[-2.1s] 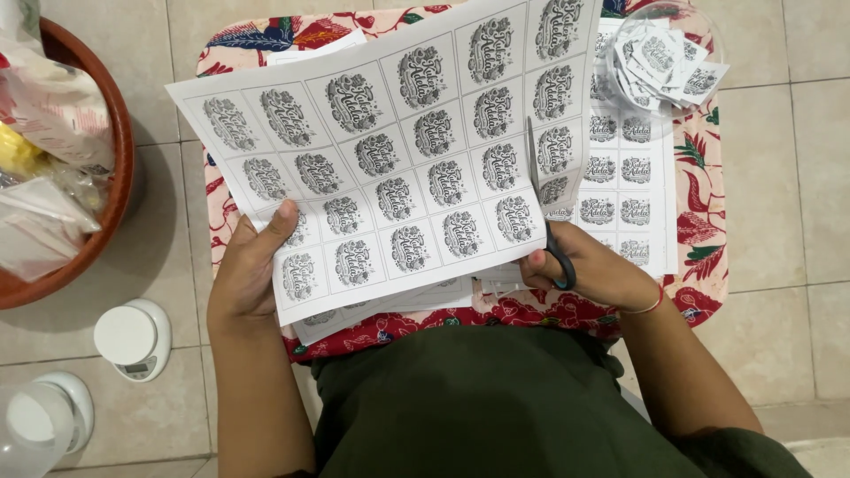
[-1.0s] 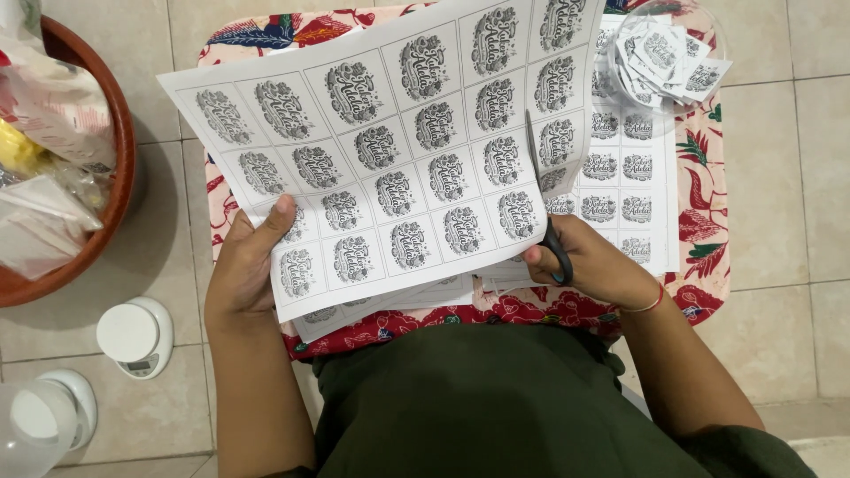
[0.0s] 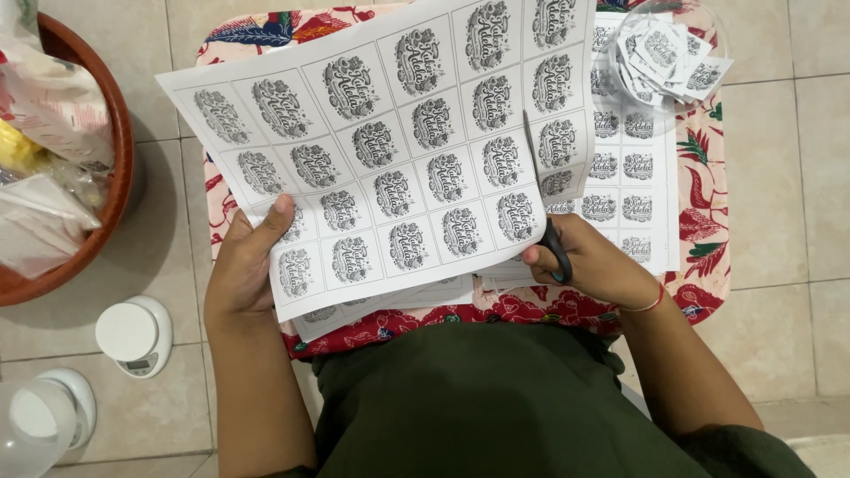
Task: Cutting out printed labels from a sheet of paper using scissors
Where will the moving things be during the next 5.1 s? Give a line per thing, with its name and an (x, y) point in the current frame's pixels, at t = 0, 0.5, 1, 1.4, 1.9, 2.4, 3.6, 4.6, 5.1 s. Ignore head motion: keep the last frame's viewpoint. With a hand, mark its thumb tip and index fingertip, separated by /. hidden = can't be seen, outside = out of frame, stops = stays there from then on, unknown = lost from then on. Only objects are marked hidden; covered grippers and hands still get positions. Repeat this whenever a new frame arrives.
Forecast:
left hand: (287, 188)/(310, 172) (288, 184)/(315, 170) (279, 187)/(298, 166) (269, 195)/(276, 163) (289, 205)/(302, 176) (289, 194)/(314, 179) (306, 192)/(331, 194) (321, 200)/(340, 191) (327, 202)/(341, 199)
right hand: (513, 251)/(536, 271) (515, 253)/(535, 278) (582, 273)/(574, 294) (635, 231)/(576, 213) (570, 165)/(559, 152) (571, 160)/(565, 147) (566, 151)/(595, 157) (562, 151)/(579, 142) (620, 168)/(596, 165)

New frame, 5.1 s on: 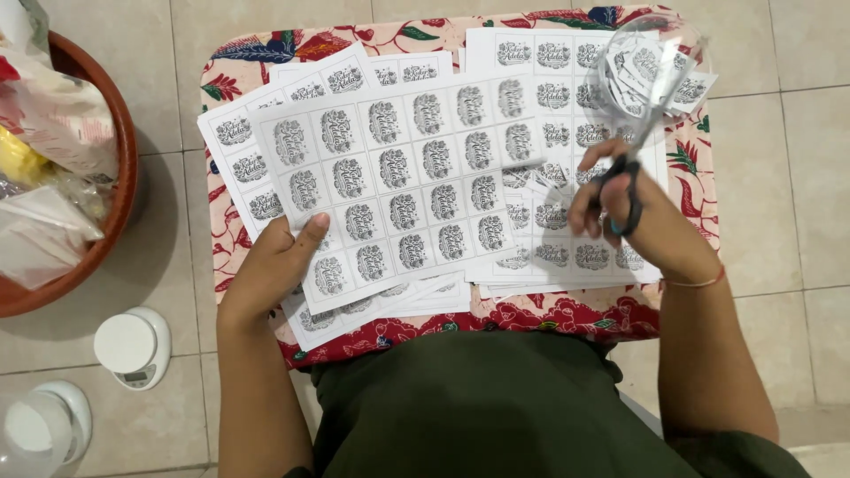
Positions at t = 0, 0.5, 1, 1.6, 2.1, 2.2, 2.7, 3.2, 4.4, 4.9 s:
left hand: (327, 213)/(340, 210) (307, 209)/(323, 188) (312, 217)/(331, 191) (318, 223)/(340, 197) (321, 232)/(340, 201) (321, 233)/(337, 199) (316, 231)/(330, 194) stops
right hand: (609, 178)/(586, 176) (538, 255)/(539, 288) (521, 228)/(525, 271) (535, 229)/(533, 260) (535, 230)/(533, 259) (537, 232)/(534, 260) (529, 231)/(532, 256) (523, 231)/(530, 255) (520, 231)/(534, 254) (517, 226)/(537, 251)

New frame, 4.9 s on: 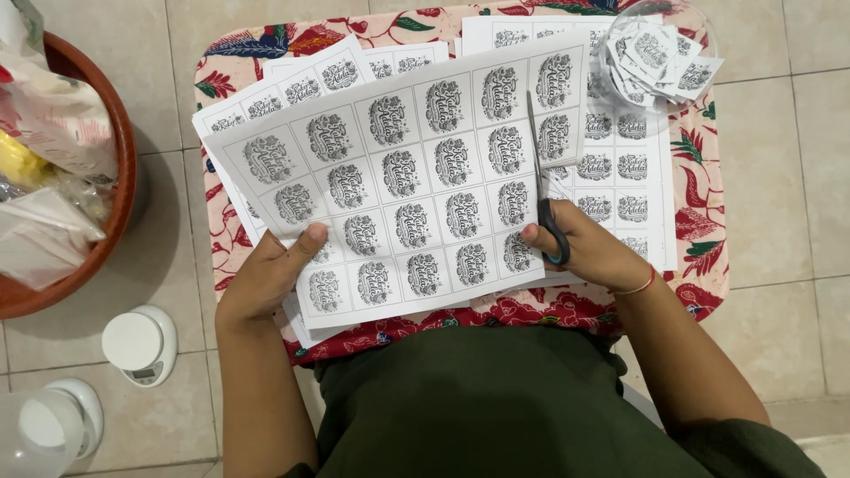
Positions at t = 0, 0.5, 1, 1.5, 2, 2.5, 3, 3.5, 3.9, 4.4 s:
left hand: (313, 226)/(325, 187) (311, 225)/(326, 187) (317, 217)/(331, 189) (305, 201)/(320, 181) (320, 215)/(337, 195) (327, 225)/(351, 211) (307, 226)/(330, 212) (332, 223)/(337, 245) (347, 241)/(355, 245) (347, 269)/(355, 244)
right hand: (518, 218)/(538, 243) (515, 219)/(536, 246) (558, 210)/(541, 269) (612, 160)/(540, 210) (653, 130)/(581, 141) (610, 140)/(580, 129) (574, 157)/(583, 175) (573, 179)/(570, 184) (539, 181)/(549, 178) (522, 202)/(551, 184)

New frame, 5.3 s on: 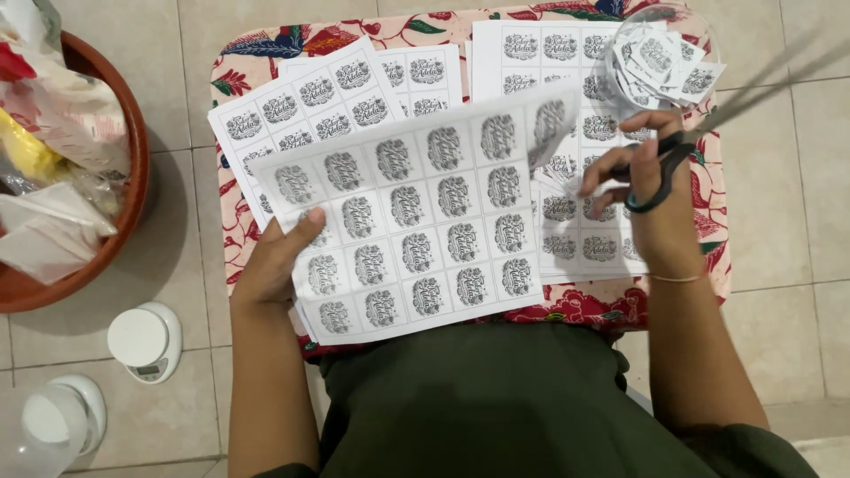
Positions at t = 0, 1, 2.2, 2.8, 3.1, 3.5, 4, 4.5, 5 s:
left hand: (318, 213)/(325, 185) (309, 208)/(315, 181) (330, 213)/(337, 190) (327, 225)/(336, 195) (326, 230)/(337, 199) (329, 229)/(339, 197) (330, 229)/(337, 196) (323, 221)/(328, 191) (309, 199)/(316, 174)
right hand: (637, 148)/(623, 136) (595, 258)/(549, 284) (554, 210)/(538, 259) (549, 205)/(533, 244) (547, 205)/(530, 240) (546, 205)/(535, 232) (542, 204)/(540, 234) (541, 197)/(533, 230) (532, 194)/(544, 171)

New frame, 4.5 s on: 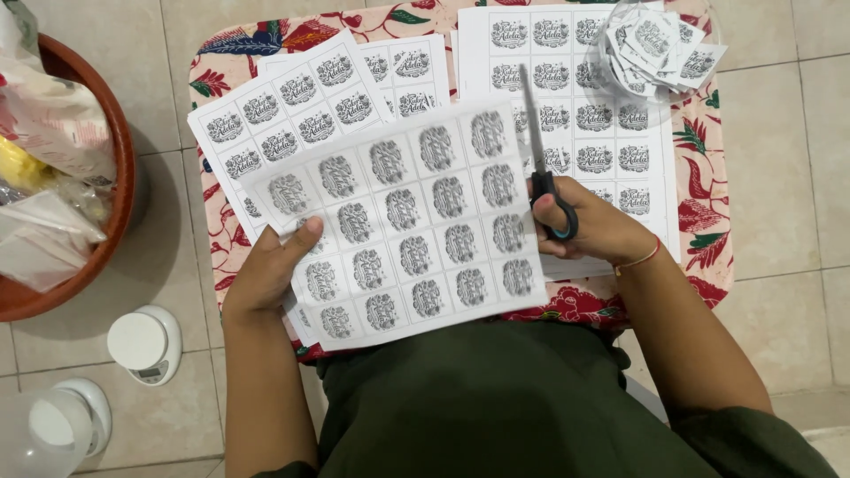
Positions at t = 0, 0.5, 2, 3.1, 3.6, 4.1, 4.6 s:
left hand: (309, 221)/(314, 190) (292, 200)/(300, 173) (311, 168)/(326, 160) (305, 186)/(319, 157) stops
right hand: (532, 192)/(526, 225) (523, 188)/(536, 164) (517, 244)/(497, 224) (523, 251)/(503, 247) (523, 252)/(515, 259) (517, 250)/(519, 257) (514, 250)/(514, 251)

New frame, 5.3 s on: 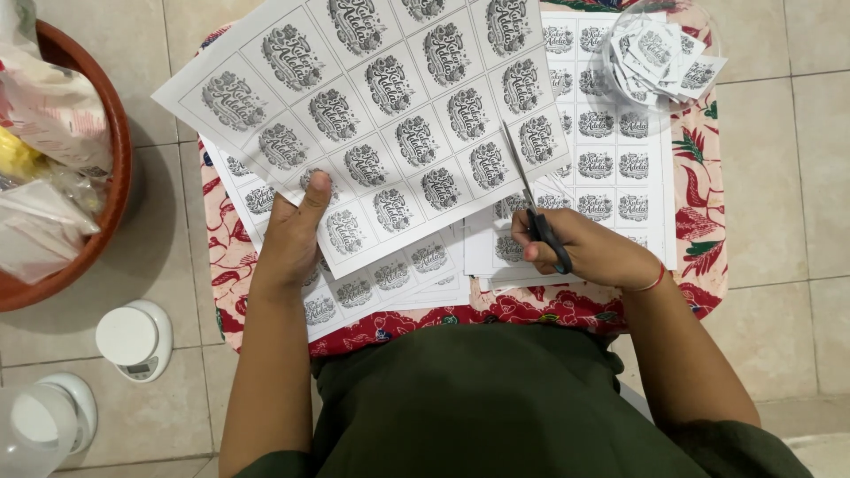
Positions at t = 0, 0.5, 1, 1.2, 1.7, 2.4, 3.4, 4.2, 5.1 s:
left hand: (303, 178)/(315, 153) (303, 184)/(315, 159) (304, 182)/(315, 155) (303, 183)/(313, 152) (306, 180)/(315, 151) (325, 189)/(337, 158) (339, 192)/(351, 156) (348, 198)/(354, 159) (347, 200)/(357, 163)
right hand: (510, 252)/(524, 258) (510, 251)/(526, 260) (511, 254)/(529, 263) (512, 254)/(532, 265) (542, 267)/(526, 289) (536, 242)/(552, 272) (529, 228)/(529, 261) (547, 240)/(532, 267) (533, 232)/(523, 257)

